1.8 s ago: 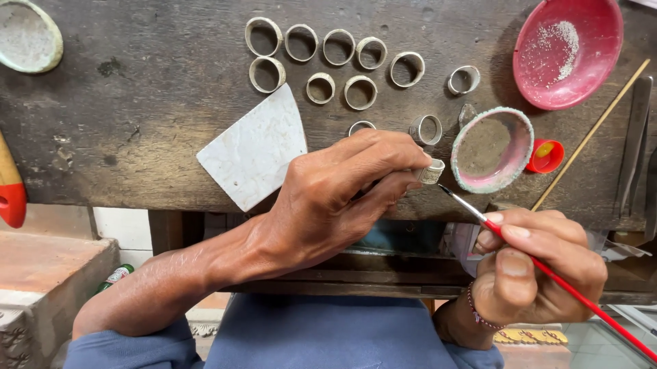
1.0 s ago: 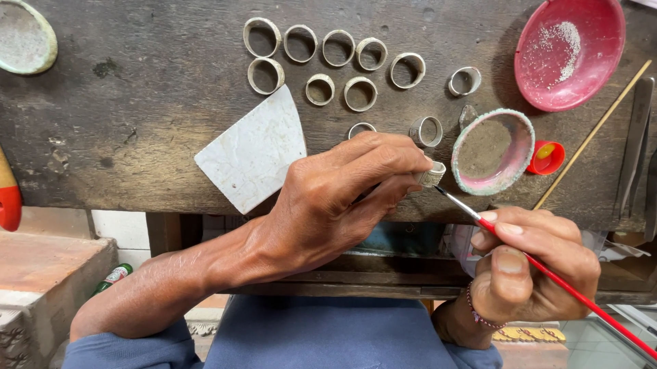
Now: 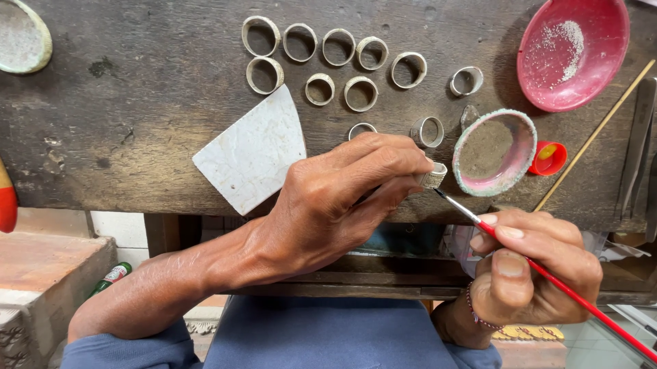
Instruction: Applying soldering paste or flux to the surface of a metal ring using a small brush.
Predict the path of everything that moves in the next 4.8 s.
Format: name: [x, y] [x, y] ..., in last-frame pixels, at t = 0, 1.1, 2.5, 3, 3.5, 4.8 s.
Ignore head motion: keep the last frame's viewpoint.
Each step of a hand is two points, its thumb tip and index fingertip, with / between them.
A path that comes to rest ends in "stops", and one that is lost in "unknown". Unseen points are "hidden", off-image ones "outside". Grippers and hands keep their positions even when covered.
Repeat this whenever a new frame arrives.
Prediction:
patterned silver ring: [434, 175] [433, 172] [440, 168] [443, 167] [445, 165] [442, 170]
thin red-handled brush: [553, 279] [557, 275] [595, 254] [581, 244] [576, 242] [564, 281]
left hand: [412, 180]/[427, 167] [417, 182]/[420, 170] [421, 179]/[425, 166] [426, 179]/[430, 163] [426, 176]/[433, 160] [420, 184]/[431, 166]
right hand: [512, 248]/[517, 238] [520, 247]/[517, 233] [552, 216]/[556, 209] [541, 203]/[543, 194] [536, 198]/[543, 190] [527, 248]/[526, 242]

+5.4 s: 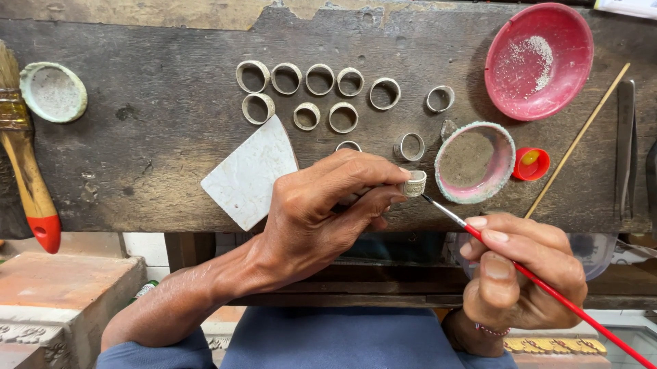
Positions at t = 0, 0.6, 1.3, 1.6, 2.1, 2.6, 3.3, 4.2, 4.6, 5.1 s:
thin red-handled brush: [539, 283] [538, 283] [539, 285] [560, 265] [556, 248] [553, 248] [555, 250] [537, 286] stops
right hand: [499, 252]/[501, 245] [499, 254]/[499, 245] [501, 253]/[501, 246] [522, 233]/[527, 223] [515, 209]/[518, 198] [511, 206]/[514, 196] [513, 214]/[516, 205] [497, 255]/[497, 246] stops

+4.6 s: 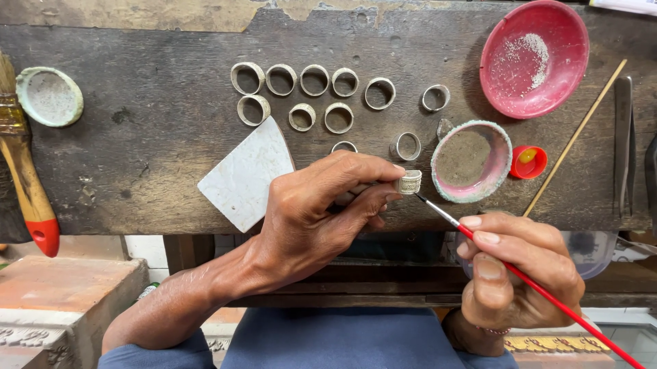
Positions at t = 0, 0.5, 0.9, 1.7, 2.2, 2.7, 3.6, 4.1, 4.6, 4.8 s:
thin red-handled brush: [532, 284] [531, 283] [530, 282] [530, 282] [532, 278] [563, 252] [559, 230] [559, 228] [545, 262] [542, 262]
right hand: [494, 252]/[494, 244] [495, 251]/[494, 244] [492, 251]/[492, 244] [492, 252]/[492, 246] [493, 248]/[495, 241] [521, 219]/[520, 214] [522, 199]/[515, 192] [526, 202]/[515, 193] [518, 244]/[513, 232] [512, 244]/[508, 232]

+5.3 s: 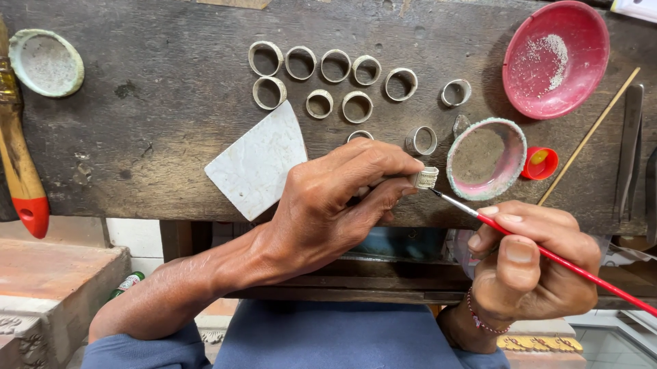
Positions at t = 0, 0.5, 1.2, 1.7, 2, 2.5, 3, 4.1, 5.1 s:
thin red-handled brush: [551, 257] [554, 259] [553, 258] [551, 257] [550, 256] [552, 256] [554, 256] [581, 238] [579, 240]
right hand: [519, 235]/[516, 226] [523, 238]/[518, 228] [523, 236]/[518, 226] [521, 235]/[516, 226] [522, 235]/[514, 227] [524, 233]/[518, 226] [526, 235]/[521, 228] [541, 207]/[532, 198] [550, 220]/[538, 209]

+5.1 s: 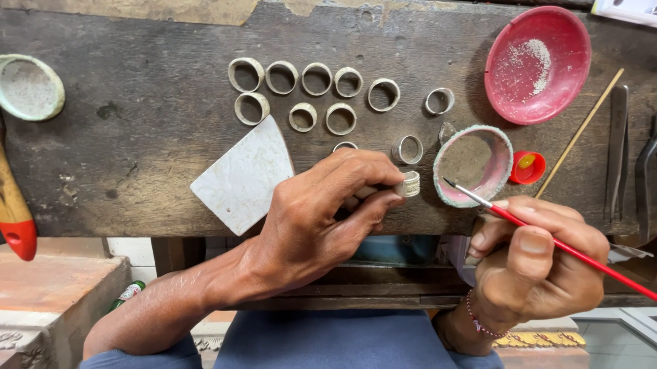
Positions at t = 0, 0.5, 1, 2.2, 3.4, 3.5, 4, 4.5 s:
thin red-handled brush: [566, 248] [543, 268] [540, 265] [534, 266] [562, 255] [564, 249] [559, 236] [558, 254]
right hand: [536, 229]/[525, 216] [508, 244]/[504, 233] [505, 241]/[501, 231] [500, 244]/[500, 232] [532, 230]/[524, 219] [530, 220]/[523, 216] [522, 205]/[513, 197] [529, 231]/[521, 219]

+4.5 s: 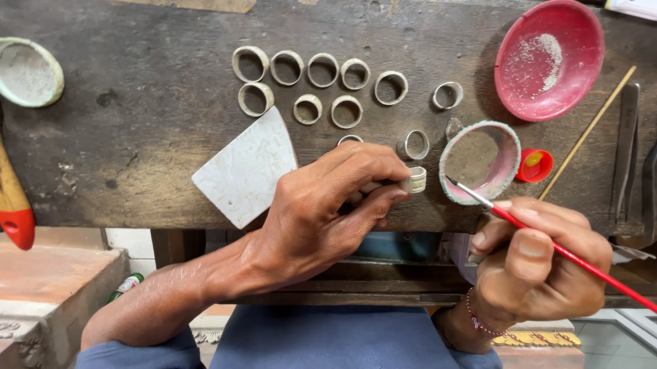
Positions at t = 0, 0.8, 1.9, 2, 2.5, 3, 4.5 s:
thin red-handled brush: [565, 253] [544, 268] [536, 270] [536, 270] [544, 267] [558, 273] [575, 261]
left hand: [402, 191]/[401, 180] [401, 192]/[401, 181] [400, 193]/[401, 181] [400, 192]/[401, 182] [402, 189]/[402, 180] [403, 191]/[407, 183] [410, 203]/[408, 186]
right hand: [536, 229]/[528, 217] [512, 241]/[509, 233] [504, 244]/[501, 235] [505, 244]/[502, 235] [517, 244]/[511, 234] [530, 248]/[522, 236] [554, 244]/[551, 228]

